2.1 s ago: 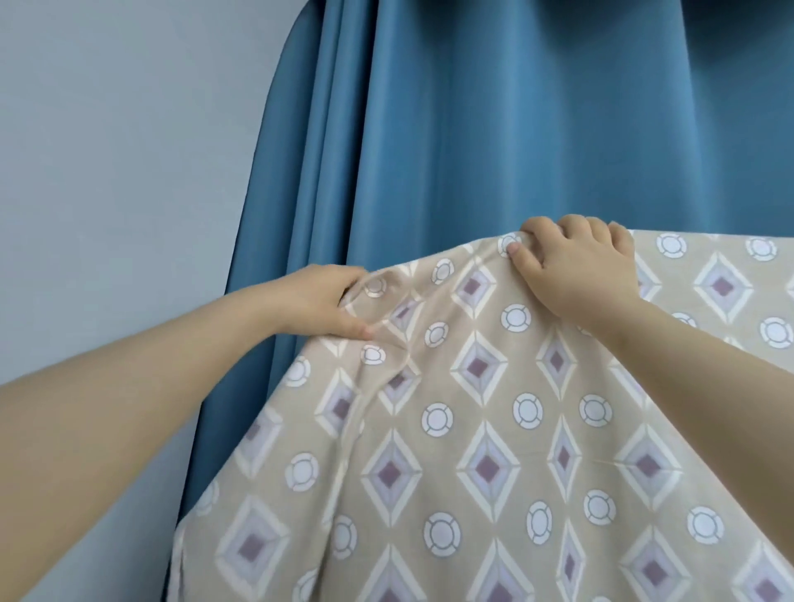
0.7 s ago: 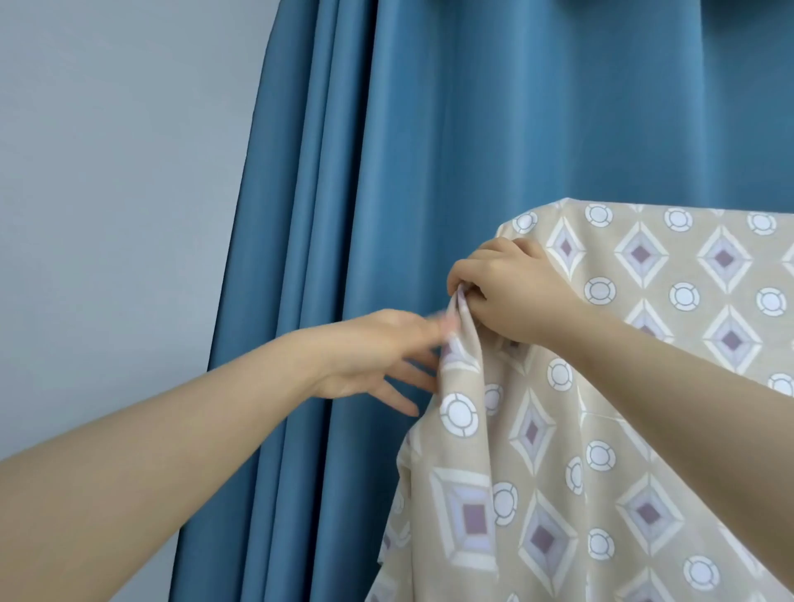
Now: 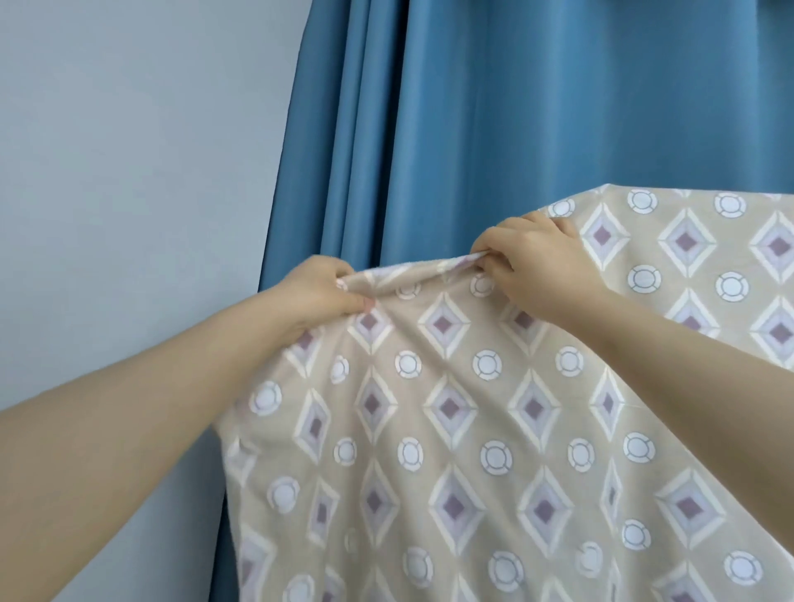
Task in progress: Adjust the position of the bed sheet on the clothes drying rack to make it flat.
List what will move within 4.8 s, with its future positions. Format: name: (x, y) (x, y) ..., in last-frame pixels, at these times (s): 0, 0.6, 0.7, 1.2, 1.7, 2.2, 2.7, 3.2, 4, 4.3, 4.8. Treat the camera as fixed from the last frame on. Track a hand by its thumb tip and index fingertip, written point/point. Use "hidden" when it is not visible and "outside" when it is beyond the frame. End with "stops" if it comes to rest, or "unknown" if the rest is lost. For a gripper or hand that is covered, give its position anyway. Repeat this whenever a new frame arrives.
beige diamond-patterned bed sheet: (509, 416) (589, 433) (630, 429) (657, 427) (652, 439) (679, 498) (623, 485) (452, 401) (449, 326) (456, 335) (473, 342)
left hand: (379, 303)/(368, 297) (487, 356)/(488, 310) (522, 362)/(502, 305) (486, 326)/(470, 332) (468, 379)/(464, 353) (430, 453)/(461, 423) (338, 318)/(369, 318) (199, 180)/(233, 150) (223, 105)/(226, 123) (249, 154)/(264, 128) (288, 202)/(298, 203)
right hand: (489, 244)/(472, 247) (532, 281)/(561, 261) (535, 294)/(552, 280) (522, 331)/(539, 337) (488, 317)/(494, 350) (524, 404)/(546, 375) (441, 413)/(461, 359) (416, 247)/(423, 200) (457, 156)/(444, 176) (443, 165)/(428, 172) (460, 183)/(461, 169)

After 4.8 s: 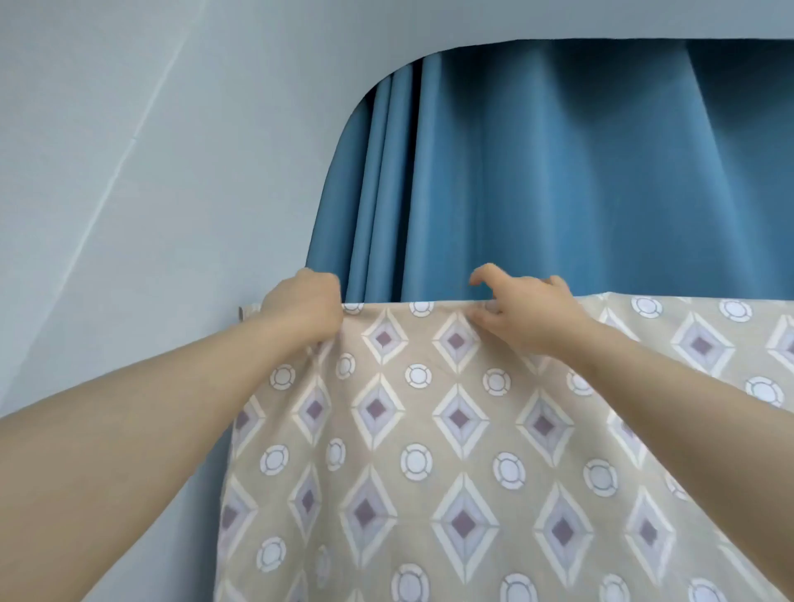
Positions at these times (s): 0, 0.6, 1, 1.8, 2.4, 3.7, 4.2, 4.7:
beige diamond-patterned bed sheet: (496, 453) (526, 461) (591, 479) (723, 528) outside outside outside outside
left hand: (311, 313)/(321, 313) (344, 307)/(367, 327) (443, 384)/(443, 384) (530, 357)/(591, 410) outside outside unknown
right hand: (472, 294)/(472, 280) (595, 285)/(605, 312) (597, 279)/(610, 308) (577, 303)/(576, 292) outside unknown

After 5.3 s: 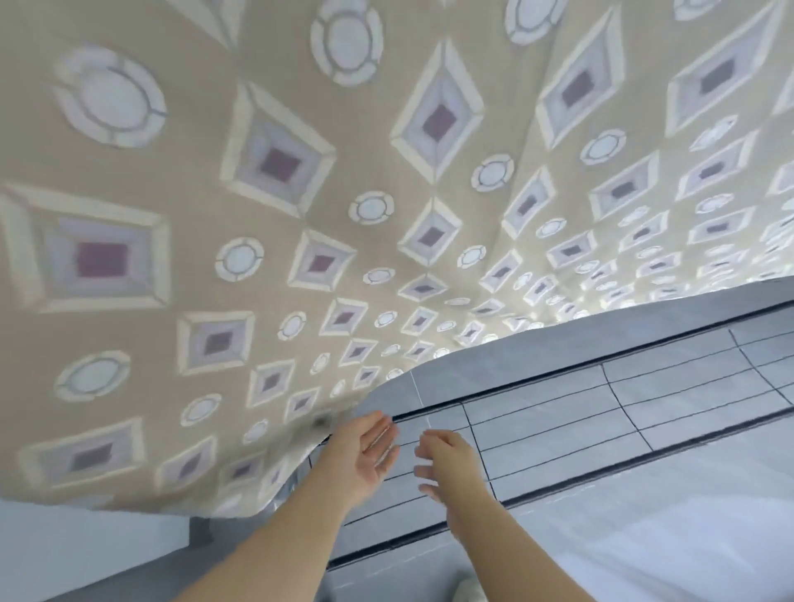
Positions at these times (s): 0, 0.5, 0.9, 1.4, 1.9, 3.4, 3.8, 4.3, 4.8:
beige diamond-patterned bed sheet: (360, 211) (354, 270) (356, 269) (363, 279) (363, 311) (476, 267) (534, 242) (541, 230) (558, 214)
left hand: (384, 420)/(389, 417) (352, 353)/(350, 348) (362, 354)/(351, 348) (364, 344)/(364, 335) (389, 411)/(375, 395) (414, 363)/(410, 362) (525, 361)/(524, 352) (512, 351)/(504, 337) (519, 340)/(515, 333)
right hand: (423, 441)/(417, 435) (434, 336)/(417, 326) (428, 325)/(423, 313) (420, 342)/(413, 329) (455, 359)/(440, 343) (519, 359)/(515, 357) (629, 325)/(608, 329) (587, 323)/(588, 320) (624, 317)/(612, 316)

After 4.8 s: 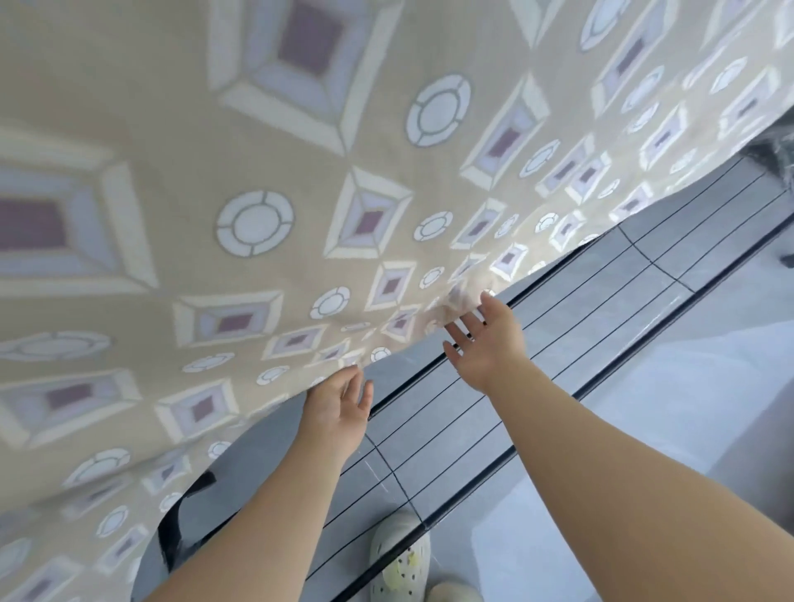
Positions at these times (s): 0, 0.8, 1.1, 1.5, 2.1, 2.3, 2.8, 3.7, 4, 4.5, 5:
beige diamond-patterned bed sheet: (310, 211) (524, 98) (522, 99) (571, 44) outside outside outside outside outside outside outside
left hand: (361, 368)/(355, 361) (544, 249)/(521, 253) (529, 240)/(509, 247) (595, 201)/(594, 191) (747, 123)/(750, 110) (740, 128)/(739, 121) (699, 124)/(700, 123) outside outside outside outside
right hand: (473, 295)/(464, 293) (668, 183)/(668, 185) (660, 188)/(658, 188) (695, 146)/(673, 145) outside outside outside outside outside outside outside

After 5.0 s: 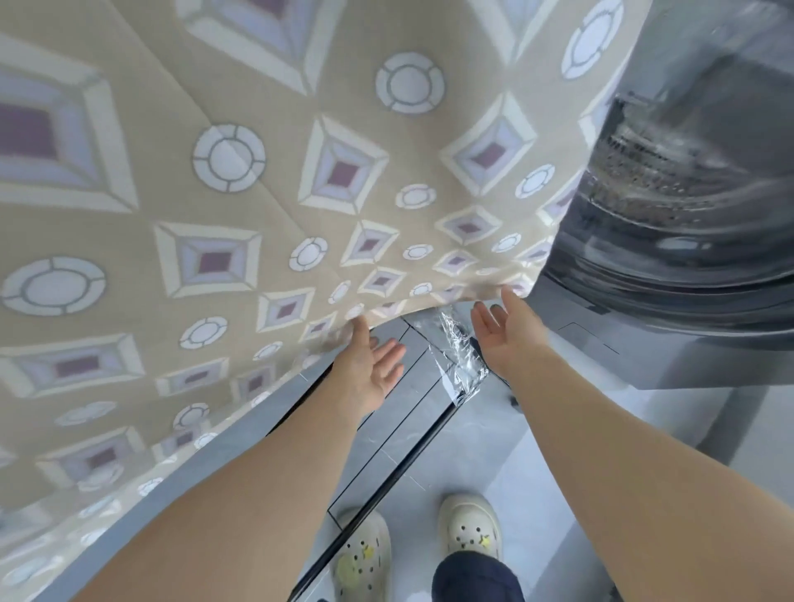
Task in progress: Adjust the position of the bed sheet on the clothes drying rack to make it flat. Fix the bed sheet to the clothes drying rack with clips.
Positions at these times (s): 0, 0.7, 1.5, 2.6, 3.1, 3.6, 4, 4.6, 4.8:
left hand: (366, 316)/(386, 333) (373, 124)/(404, 103) unknown
right hand: (495, 286)/(499, 292) (609, 158)/(590, 163) unknown

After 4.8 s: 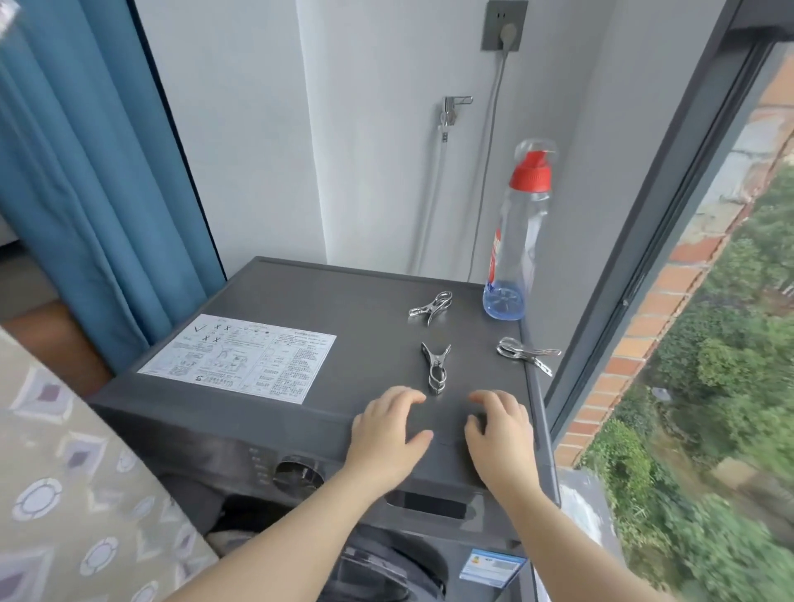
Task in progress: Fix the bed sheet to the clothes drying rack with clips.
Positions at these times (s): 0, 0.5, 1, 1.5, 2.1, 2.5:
metal clothes clip: (435, 367) (435, 367) (445, 338) (454, 337) (398, 405) (351, 408)
metal clothes clip: (432, 307) (432, 307) (432, 307) (445, 315) (385, 378) (353, 393)
metal clothes clip: (526, 354) (526, 354) (516, 349) (519, 347) (487, 350) (446, 409)
left hand: (428, 423)/(424, 389) (438, 375)/(442, 352) (445, 358)/(447, 328) (453, 337)/(453, 324) (390, 430)/(381, 423) (334, 415)/(349, 394)
right hand: (476, 415)/(468, 394) (494, 362)/(510, 330) (475, 395)/(476, 363) (478, 389)/(478, 366) (490, 391)/(471, 368) (456, 424)/(448, 384)

